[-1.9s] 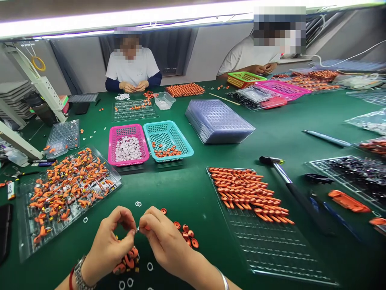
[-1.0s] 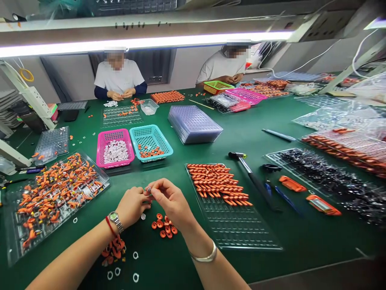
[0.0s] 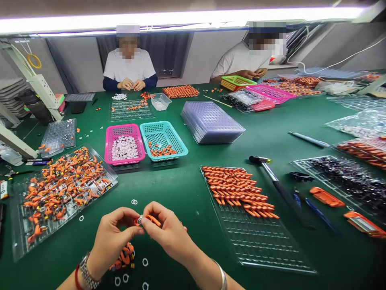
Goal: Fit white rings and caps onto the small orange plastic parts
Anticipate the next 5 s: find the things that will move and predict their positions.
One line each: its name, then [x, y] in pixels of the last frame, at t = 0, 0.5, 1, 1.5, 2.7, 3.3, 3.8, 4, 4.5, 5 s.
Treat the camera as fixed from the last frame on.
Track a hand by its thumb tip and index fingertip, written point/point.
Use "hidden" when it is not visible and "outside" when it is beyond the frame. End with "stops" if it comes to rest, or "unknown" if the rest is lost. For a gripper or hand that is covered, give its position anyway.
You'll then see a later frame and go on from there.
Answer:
curved orange plastic part: [151, 220] [164, 207] [153, 212] [150, 215] [150, 222] [149, 218] [154, 211] [151, 209] [150, 214] [153, 214]
round orange cap: [136, 222] [130, 214] hidden hidden hidden hidden hidden hidden [133, 214] [138, 217]
small white disc: [142, 217] [142, 217] [145, 219] [138, 215] [138, 219] [137, 218] [147, 210] [143, 208] [138, 214] [142, 212]
left hand: [144, 227]/[141, 221] [132, 217]/[135, 214] [141, 215]/[147, 220] [139, 218]/[142, 213] [138, 225]/[139, 220] [137, 224]/[132, 212] [126, 213]/[129, 212] [128, 217]/[130, 219] [138, 216]/[139, 213] [140, 222]/[140, 217]
right hand: [139, 219]/[146, 223] [151, 205]/[157, 212] [148, 211]/[151, 216] [145, 214]/[148, 220] [142, 219]/[145, 224] [140, 218]/[140, 223] [149, 208]/[149, 215] [146, 209]/[145, 213] [140, 214]/[142, 218] [144, 211]/[146, 218]

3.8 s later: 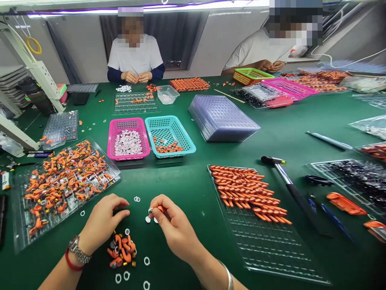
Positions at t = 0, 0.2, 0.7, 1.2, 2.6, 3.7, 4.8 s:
curved orange plastic part: [157, 210] [154, 208] [153, 213] [156, 214] [147, 220] [150, 219] [153, 220]
round orange cap: hidden hidden [135, 212] [140, 216] [139, 221] stops
small white disc: [151, 210] [146, 208] [141, 213] [145, 212] hidden hidden hidden
left hand: [127, 210]/[130, 208] [130, 214]/[131, 216] [141, 215]/[141, 212] [142, 220]/[142, 215] [138, 222]/[142, 222] [140, 222]/[142, 221] [141, 224]/[144, 224]
right hand: [152, 206]/[152, 214] [149, 208]/[147, 212] [142, 213]/[144, 216] [147, 210]/[149, 217] [140, 219]/[140, 221] [141, 221]/[142, 225] [142, 220]/[148, 226]

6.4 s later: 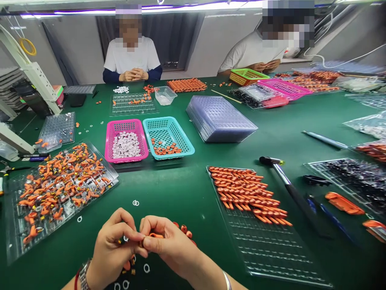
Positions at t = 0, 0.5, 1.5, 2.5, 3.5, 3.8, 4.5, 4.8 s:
curved orange plastic part: [153, 236] [150, 227] [153, 227] [154, 227] [148, 230] [155, 232] [142, 227] [142, 226]
left hand: [147, 244]/[142, 243] [143, 236]/[139, 230] [139, 228]/[145, 228] [141, 231]/[146, 231] [140, 234]/[145, 233] [143, 237]/[143, 239] [144, 233]/[139, 227] [140, 231]/[140, 224]
right hand: [142, 243]/[145, 241] [142, 229]/[141, 232] [148, 226]/[150, 233] [147, 227]/[151, 232] [143, 233]/[143, 227] [147, 239]/[145, 236] [142, 228]/[138, 227] [141, 226]/[138, 221]

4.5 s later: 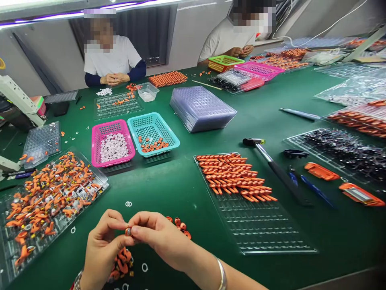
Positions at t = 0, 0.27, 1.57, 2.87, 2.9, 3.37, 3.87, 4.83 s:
curved orange plastic part: [131, 231] [131, 230] [131, 234] [132, 233] [131, 233] [129, 231] [130, 236] outside
left hand: [133, 237]/[129, 231] [130, 235]/[129, 228] [123, 244]/[132, 238] [126, 239]/[132, 234] [126, 239]/[133, 234] [122, 239]/[128, 236] [121, 244]/[131, 239] outside
right hand: [128, 233]/[127, 232] [128, 231]/[127, 226] [128, 235]/[127, 232] [127, 237]/[128, 229] [127, 237]/[128, 229] [127, 232]/[128, 228] [128, 238]/[128, 232] outside

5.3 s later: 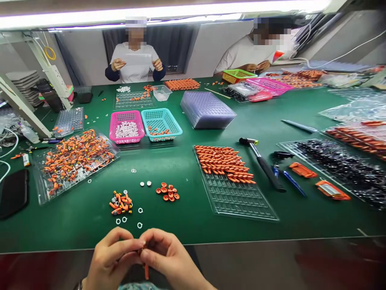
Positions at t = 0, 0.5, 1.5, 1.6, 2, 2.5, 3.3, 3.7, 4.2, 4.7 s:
curved orange plastic part: [145, 264] [139, 255] [144, 243] [144, 243] [146, 243] [143, 245] [145, 248] [142, 246] [144, 246] [146, 246]
round orange cap: hidden [137, 240] [143, 230] [143, 231] [142, 241] [139, 239] hidden hidden hidden [144, 246]
left hand: [136, 254]/[146, 246] [136, 244]/[138, 233] [141, 247]/[144, 245] [141, 246]/[141, 245] [144, 246]/[139, 250] [144, 241]/[138, 244] [137, 244]/[145, 241] [136, 243]/[144, 243] [137, 247]/[145, 242] [140, 249]/[149, 244]
right hand: [140, 255]/[141, 247] [141, 259]/[139, 245] [143, 250]/[146, 240] [143, 251]/[145, 241] [143, 248]/[144, 244] [143, 251]/[143, 246] [146, 257]/[146, 250] [148, 251]/[141, 250] [147, 251]/[142, 248] [150, 251]/[146, 246]

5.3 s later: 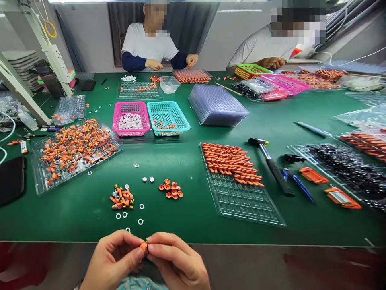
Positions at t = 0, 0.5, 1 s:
curved orange plastic part: [146, 248] [147, 253] [148, 258]
round orange cap: [144, 246] [144, 252] [145, 256]
left hand: [148, 251]/[145, 251] [150, 255]/[145, 256] [147, 258]/[142, 260]
right hand: [152, 253]/[147, 250] [154, 261]/[147, 258] [152, 266]/[147, 262]

